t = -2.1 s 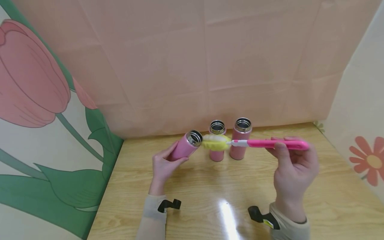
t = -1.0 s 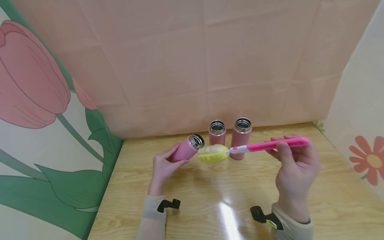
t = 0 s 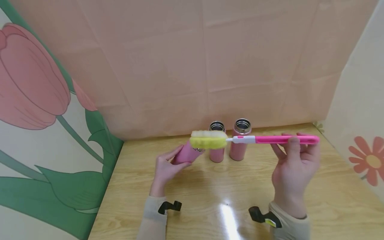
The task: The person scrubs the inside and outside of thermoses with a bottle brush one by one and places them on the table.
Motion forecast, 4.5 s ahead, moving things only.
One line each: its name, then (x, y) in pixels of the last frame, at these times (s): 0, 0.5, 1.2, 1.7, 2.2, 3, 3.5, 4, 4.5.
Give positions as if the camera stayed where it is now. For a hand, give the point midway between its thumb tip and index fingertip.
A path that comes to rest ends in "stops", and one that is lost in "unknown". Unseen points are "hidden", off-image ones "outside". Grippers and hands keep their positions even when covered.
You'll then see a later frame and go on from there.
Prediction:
bottle brush with pink handle and yellow sponge: (254, 139) (251, 133) (245, 134) (243, 135) (241, 137) (236, 143) (234, 147) stops
left hand: (194, 155) (197, 151) (196, 148) (195, 148) (194, 147) (191, 145) stops
right hand: (302, 134) (297, 132) (287, 130) (283, 130) (281, 130) (273, 131) (269, 132) stops

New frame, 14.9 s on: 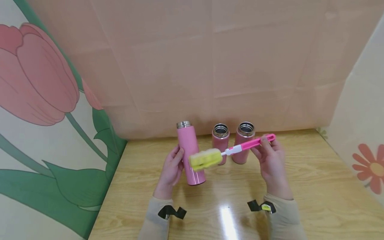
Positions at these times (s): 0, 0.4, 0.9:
bottle brush with pink handle and yellow sponge: (235, 149) (233, 159) (234, 152)
right hand: (269, 137) (261, 139) (267, 138)

